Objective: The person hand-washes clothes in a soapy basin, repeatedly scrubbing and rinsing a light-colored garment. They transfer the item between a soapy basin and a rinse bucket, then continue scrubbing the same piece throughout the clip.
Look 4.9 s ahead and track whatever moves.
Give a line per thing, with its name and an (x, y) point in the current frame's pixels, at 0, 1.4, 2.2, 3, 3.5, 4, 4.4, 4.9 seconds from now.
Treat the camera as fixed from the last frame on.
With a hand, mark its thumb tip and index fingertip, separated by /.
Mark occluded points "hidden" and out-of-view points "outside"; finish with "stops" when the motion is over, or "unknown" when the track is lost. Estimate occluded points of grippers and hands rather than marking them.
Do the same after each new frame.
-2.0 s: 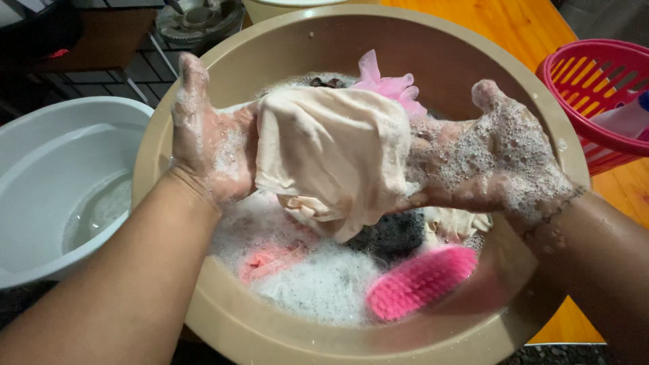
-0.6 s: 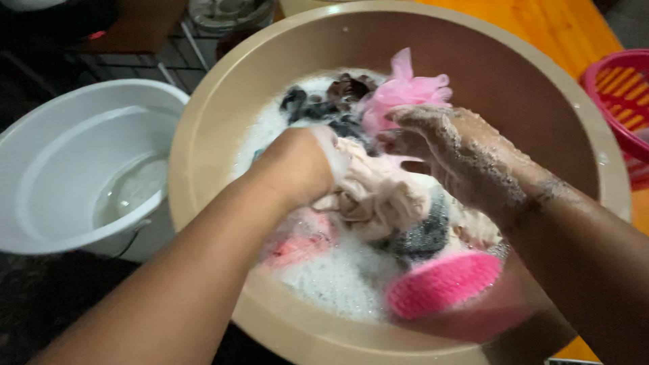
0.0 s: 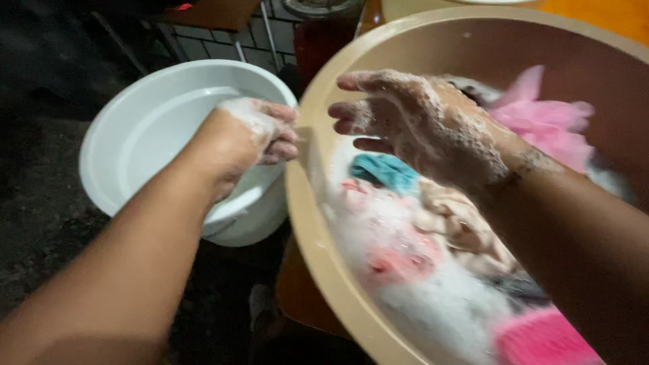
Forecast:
left hand: (283, 121)/(294, 117) (338, 235)/(332, 234) (351, 253)/(347, 240) (286, 165)/(295, 156) (236, 50)/(352, 42) (246, 60)/(360, 55) (293, 64)/(388, 97) (583, 214)/(563, 216)
right hand: (368, 80)/(341, 87) (373, 218)/(370, 202) (378, 234)/(373, 222) (455, 85)/(404, 83) (596, 78)/(499, 42) (586, 86)/(489, 54) (582, 81)/(486, 55) (539, 42)/(473, 24)

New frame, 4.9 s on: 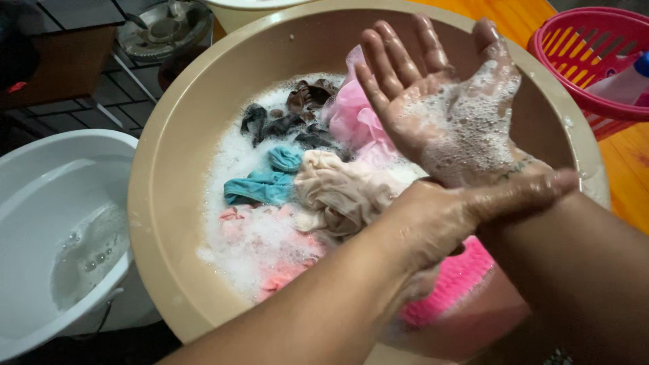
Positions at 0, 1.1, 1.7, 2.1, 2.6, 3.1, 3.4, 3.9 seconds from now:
left hand: (546, 193)/(534, 195) (493, 121)/(476, 116) (439, 95)/(424, 102) (379, 47)/(370, 69) (292, 163)/(290, 164) (297, 139)/(312, 127) (266, 119)/(298, 130) (182, 111)/(280, 103)
right hand: (487, 23)/(422, 12) (497, 41)/(375, 3) (488, 48)/(367, 27) (527, 38)/outside (547, 39)/(441, 29) (505, 42)/(415, 54) (479, 75)/(407, 86) (485, 84)/(405, 101)

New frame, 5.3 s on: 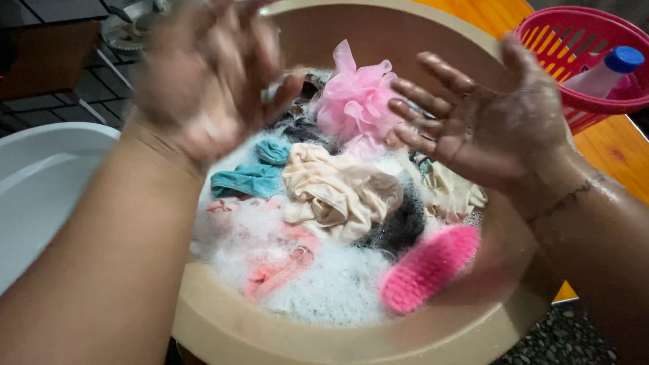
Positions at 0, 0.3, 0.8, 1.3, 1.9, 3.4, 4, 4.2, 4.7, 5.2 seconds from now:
cream-colored garment: (340, 191) (340, 191) (340, 191) (340, 191) (340, 191) (393, 138) (372, 141) (371, 115) (388, 105) (360, 145)
left hand: (283, 26)/(295, 69) (297, 139)/(280, 144) (267, 131)/(254, 122) (167, 90)/(294, 80) (298, 151)/(296, 143) (392, 89)/(386, 100) (323, 89)/(328, 80) (322, 79)/(320, 78) (335, 86)/(355, 88) (353, 94)/(358, 95)
right hand: (491, 46)/(407, 55) (452, 85)/(435, 99) (514, 59)/(477, 71) (528, 65)/(424, 56) (418, 100)/(397, 108) (396, 113)/(371, 128) (413, 133)/(424, 106) (445, 102)/(439, 106) (472, 35)/(425, 60) (396, 103)/(364, 115)

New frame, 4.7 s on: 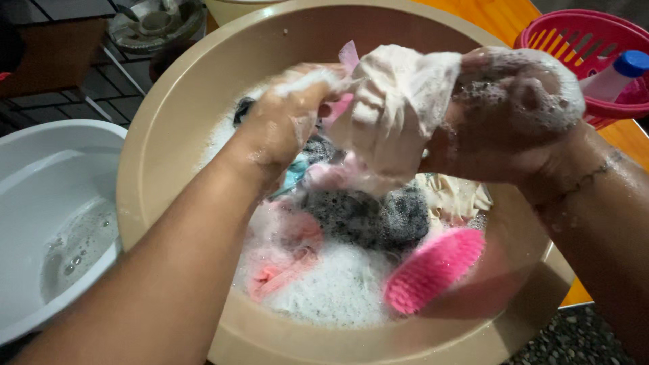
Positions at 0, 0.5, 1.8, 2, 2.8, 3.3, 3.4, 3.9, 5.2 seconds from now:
cream-colored garment: (390, 112) (363, 150) (361, 152) (367, 138) (410, 160) (368, 164) (360, 149) (363, 163) (391, 165)
left hand: (337, 90)/(357, 92) (355, 98)/(360, 99) (298, 49)/(320, 69) (315, 62)/(329, 76) (431, 98)/(432, 108) (325, 90)/(329, 92) (293, 89)/(299, 97) (352, 106)/(357, 115) (414, 72)/(405, 76)
right hand: (474, 40)/(427, 65) (398, 106)/(365, 118) (430, 127)/(417, 127) (422, 111)/(405, 104) (385, 127)/(362, 125) (403, 97)/(378, 107) (431, 78)/(404, 92) (386, 127)/(383, 123) (408, 108)/(360, 121)

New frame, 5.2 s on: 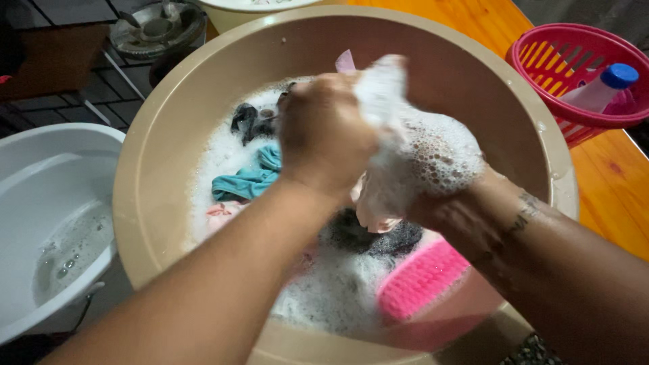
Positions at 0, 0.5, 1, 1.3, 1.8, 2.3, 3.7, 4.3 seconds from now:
cream-colored garment: (383, 177) (357, 154) (353, 159) (380, 197) (401, 189) (375, 193) (334, 129) (330, 169)
left hand: (406, 86)/(398, 89) (316, 89)/(323, 111) (325, 123)/(335, 129) (387, 132)/(398, 112) (422, 143)/(413, 145) (411, 124)/(401, 133) (220, 41)/(284, 81) (302, 110)/(311, 100)
right hand: (400, 121)/(354, 132) (413, 89)/(380, 118) (396, 145)/(388, 140) (359, 144)/(350, 143) (355, 140)/(342, 142) (366, 148)/(348, 154) (539, 27)/(413, 96) (405, 130)/(372, 140)

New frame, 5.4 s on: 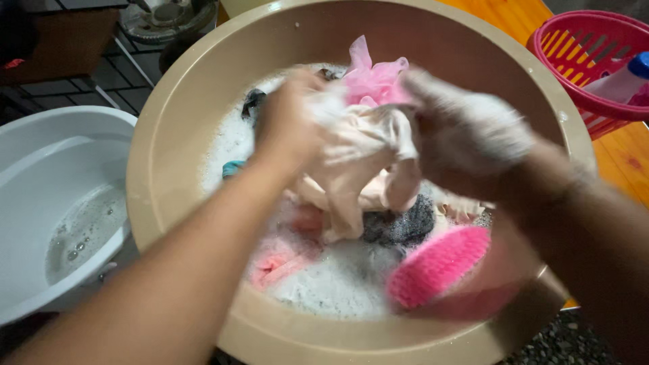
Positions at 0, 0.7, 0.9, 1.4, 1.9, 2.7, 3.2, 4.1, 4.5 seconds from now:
cream-colored garment: (360, 162) (352, 167) (346, 153) (365, 179) (363, 176) (367, 138) (348, 93) (375, 159) (335, 113)
left hand: (347, 104)/(335, 97) (312, 117)/(326, 125) (314, 60)/(321, 74) (403, 89)/(397, 95) (379, 128)/(380, 65) (389, 157)/(383, 155) (343, 55)/(355, 44) (371, 108)/(377, 114) (313, 34)/(316, 34)
right hand: (418, 65)/(369, 108) (446, 88)/(386, 124) (405, 122)/(388, 131) (379, 125)/(355, 128) (390, 106)/(366, 113) (409, 93)/(386, 105) (466, 89)/(403, 94) (411, 134)/(399, 144) (390, 114)/(380, 130)

